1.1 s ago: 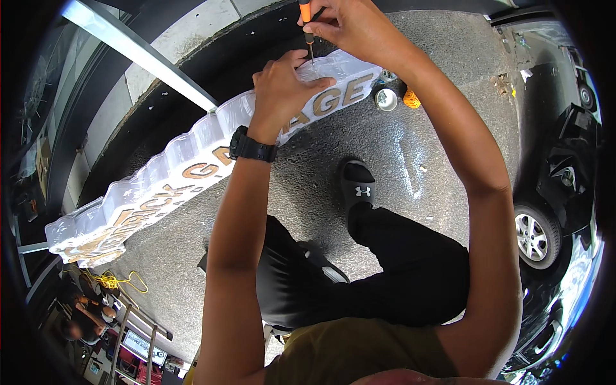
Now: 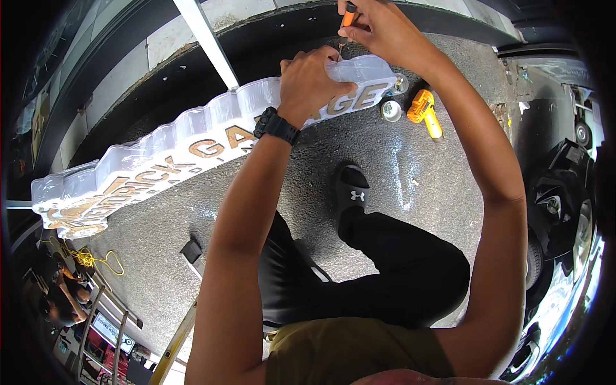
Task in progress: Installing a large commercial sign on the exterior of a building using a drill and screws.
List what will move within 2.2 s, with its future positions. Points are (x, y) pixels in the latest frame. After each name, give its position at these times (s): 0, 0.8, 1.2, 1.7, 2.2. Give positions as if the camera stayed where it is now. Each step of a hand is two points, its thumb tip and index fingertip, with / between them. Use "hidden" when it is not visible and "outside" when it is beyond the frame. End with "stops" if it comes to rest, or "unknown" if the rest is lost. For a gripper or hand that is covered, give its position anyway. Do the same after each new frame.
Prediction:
orange and black screwdriver: (347, 21) (353, 22) (353, 34) (347, 39) (343, 41)
right hand: (347, 30)/(347, 9) (343, 21)/(353, 22) (364, 37)/(362, 29) (356, 35)/(353, 30) (350, 36)/(341, 26)

